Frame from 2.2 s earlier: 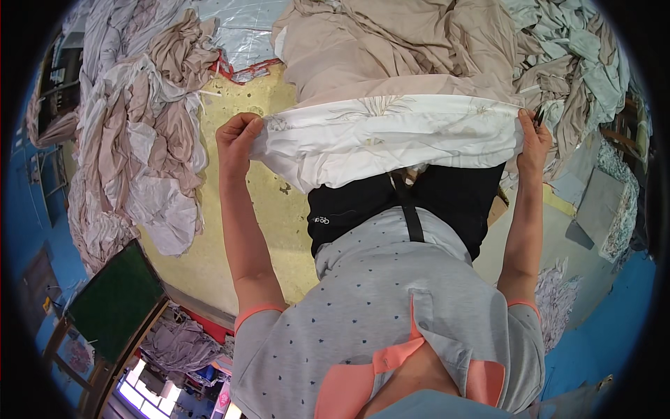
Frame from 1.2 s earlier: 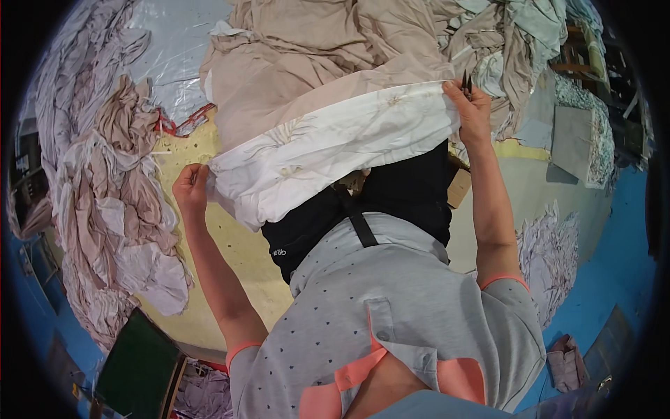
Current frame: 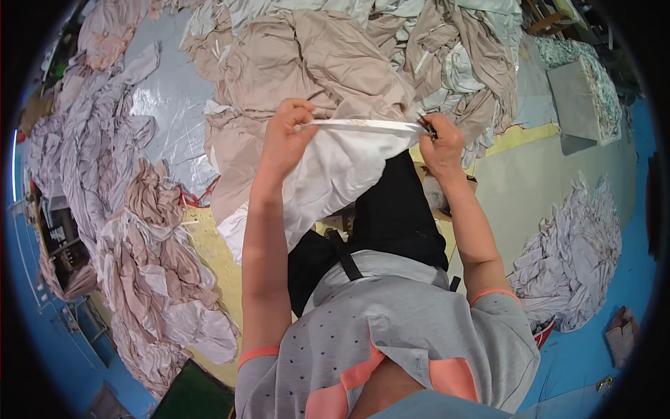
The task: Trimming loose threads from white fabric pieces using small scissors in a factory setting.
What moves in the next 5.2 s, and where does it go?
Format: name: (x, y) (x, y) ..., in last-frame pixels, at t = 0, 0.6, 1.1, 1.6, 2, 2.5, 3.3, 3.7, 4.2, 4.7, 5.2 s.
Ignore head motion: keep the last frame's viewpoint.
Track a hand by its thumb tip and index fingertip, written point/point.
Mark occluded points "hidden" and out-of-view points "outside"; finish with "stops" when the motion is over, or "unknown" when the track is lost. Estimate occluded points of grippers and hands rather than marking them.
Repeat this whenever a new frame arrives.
beige and white floral fabric cover: (319, 110) (319, 110) (248, 203) (295, 180) (323, 158) (288, 185) (276, 193) (264, 186) (263, 178) (272, 169) (289, 147)
small black thread snips: (428, 128) (437, 126) (377, 73) (451, 72) (497, 77) (364, 158) (360, 153) (377, 98) (386, 90) (378, 104) (377, 107)
left hand: (316, 128)/(312, 130) (319, 196)/(309, 190) (146, 409)/(137, 397) (179, 309)/(181, 310) (190, 284)/(192, 283) (190, 284)/(192, 282) (197, 278)/(199, 280) (200, 255)/(203, 258) (202, 245)/(205, 248) (209, 236)/(204, 235) (286, 169)/(280, 175)
right hand: (427, 132)/(424, 121) (430, 118)/(430, 105) (362, 72)/(361, 61) (586, 24)/(580, 10) (488, 84)/(493, 82) (362, 163)/(359, 153) (354, 172)/(357, 163) (364, 117)/(373, 114) (376, 105)/(382, 104) (364, 118)/(373, 114) (361, 121)/(367, 117)

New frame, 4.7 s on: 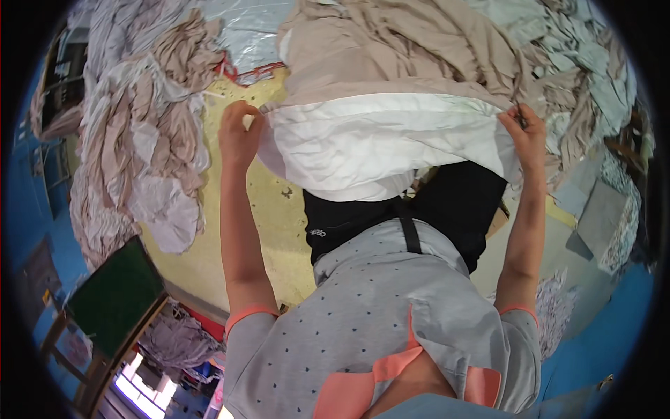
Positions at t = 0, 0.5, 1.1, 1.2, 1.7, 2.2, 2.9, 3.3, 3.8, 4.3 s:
beige and white floral fabric cover: (398, 92) (427, 85) (427, 86) (426, 88) (425, 91) (425, 96) (427, 99) (421, 101) stops
small black thread snips: (520, 117) (521, 121) (452, 136) (451, 139) (464, 161) (464, 131) (449, 146) (453, 143) (441, 148) (440, 145)
left hand: (261, 115)/(255, 110) (415, 103)/(402, 104) (432, 114)/(428, 121) (431, 117)/(426, 123) (426, 119)/(416, 127) (427, 129)/(418, 138) (425, 129)/(414, 137) (420, 131)/(408, 137) stops
right hand: (501, 116)/(510, 121) (502, 119)/(508, 120) (436, 135)/(440, 124) (437, 135)/(441, 127) (447, 154)/(453, 152) (445, 132)/(446, 135) (430, 152)/(434, 146) (433, 148)/(434, 149) (421, 157)/(426, 156) (418, 153)/(422, 156)

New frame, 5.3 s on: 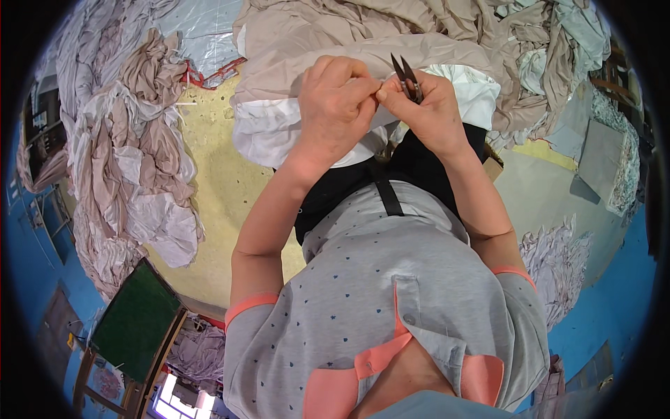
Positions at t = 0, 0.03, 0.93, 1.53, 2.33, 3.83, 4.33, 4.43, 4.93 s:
beige and white floral fabric cover: (372, 52) (372, 51) (361, 84) (358, 85) (385, 85) (386, 78) (383, 80) (383, 80) (386, 85)
small black thread snips: (407, 80) (406, 80) (388, 157) (384, 156) (440, 170) (438, 133) (454, 135) (458, 138) (463, 158)
left hand: (373, 92)/(377, 90) (373, 92)/(375, 89) (370, 157)/(370, 156) (371, 161)/(369, 160) (406, 172)/(404, 166) (418, 125)/(408, 133) (416, 122)/(405, 132) (416, 122)/(406, 132) (424, 142)/(437, 134)
right hand: (382, 93)/(389, 102) (382, 94)/(388, 101) (399, 157)/(390, 169) (392, 154)/(385, 164) (419, 169)/(422, 169) (415, 135)/(422, 141) (431, 137)/(433, 143) (433, 138)/(435, 143) (442, 149)/(445, 154)

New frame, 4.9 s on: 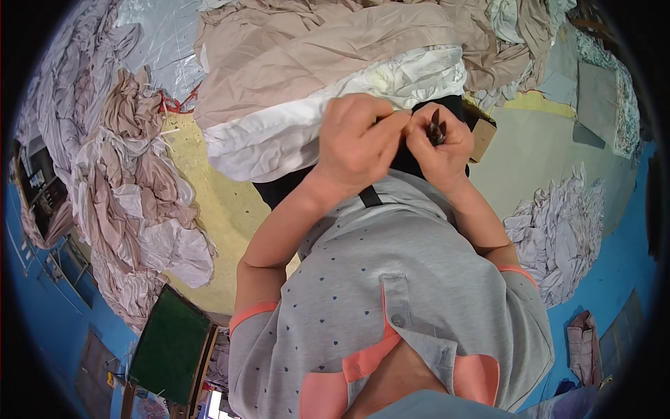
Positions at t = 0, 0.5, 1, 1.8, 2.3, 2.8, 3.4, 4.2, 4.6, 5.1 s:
small black thread snips: (435, 129) (422, 135) (377, 154) (376, 151) (401, 164) (498, 151) (397, 133) (403, 138) (398, 134) (416, 138)
left hand: (385, 121)/(396, 110) (365, 128)/(362, 126) (353, 149)/(348, 152) (361, 158)/(356, 158) (374, 158)/(376, 162) (366, 124)/(370, 111) (373, 125)/(365, 133) (375, 127)/(369, 132) (374, 128)/(369, 128) (377, 129)/(374, 125)
right hand: (409, 124)/(414, 128) (399, 137)/(398, 120) (387, 158)/(374, 169) (385, 154)/(379, 167) (386, 168)/(385, 157) (497, 149)/(498, 147) (373, 148)/(376, 146) (376, 151)/(386, 146) (380, 143)/(388, 149) (393, 140)/(402, 146)

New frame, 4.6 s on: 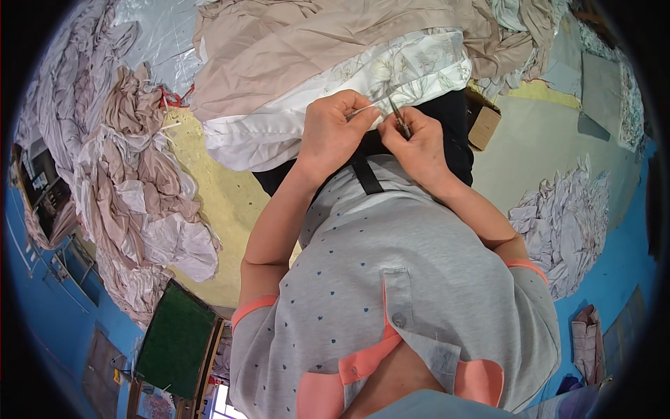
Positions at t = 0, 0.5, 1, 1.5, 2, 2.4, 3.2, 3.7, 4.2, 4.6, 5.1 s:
beige and white floral fabric cover: (330, 65) (328, 67) (329, 69) (327, 74) (327, 74) (327, 70) (337, 60) (343, 61) (337, 63) stops
small black thread snips: (400, 119) (418, 123) (413, 153) (380, 154) (381, 153) (403, 145) (502, 141) (426, 118) (425, 124) (421, 121) (418, 117)
left hand: (374, 113)/(370, 114) (378, 113)/(375, 110) (375, 141)/(378, 136) (363, 151)/(357, 150) (365, 155)/(360, 155) (377, 156)/(374, 156) (391, 103)/(379, 100) (393, 108)/(386, 119) (391, 111)/(382, 122) (391, 112)/(385, 123) (393, 115)/(388, 125)
right hand: (381, 129)/(390, 134) (394, 125)/(404, 131) (393, 146)/(401, 148) (391, 158)/(380, 171) (389, 154)/(379, 167) (389, 159)/(384, 155) (500, 135)/(504, 131) (406, 120)/(408, 113) (407, 128)/(414, 132) (400, 124)/(403, 118) (402, 125)/(409, 131)

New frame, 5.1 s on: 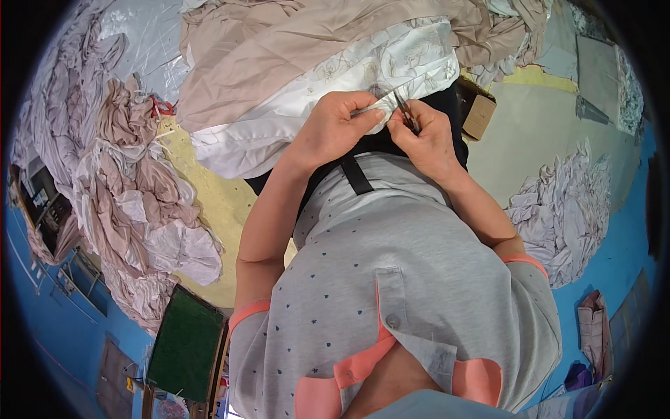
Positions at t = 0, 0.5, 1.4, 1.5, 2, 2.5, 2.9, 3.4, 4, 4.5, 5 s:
small black thread snips: (406, 113) (430, 121) (424, 145) (426, 131) (422, 126) (399, 111) (394, 112) (394, 111) (425, 109) (399, 107) (400, 106)
left hand: (379, 113)/(375, 123) (371, 106)/(370, 101) (384, 131)/(376, 127) (387, 125)/(372, 120) (380, 104)/(372, 104) (375, 111)/(371, 116) (377, 117)/(373, 120) (378, 121)/(373, 126) (358, 118)/(359, 100) (368, 102)/(364, 110) (369, 102)/(366, 111)
right hand: (389, 122)/(397, 128) (404, 130)/(412, 135) (400, 148)/(409, 151) (405, 137)/(411, 140) (410, 129)/(408, 129) (408, 111)/(399, 126) (403, 111)/(397, 124) (406, 111)/(397, 124) (406, 110)/(402, 103) (384, 117)/(384, 114) (381, 116)/(386, 124)

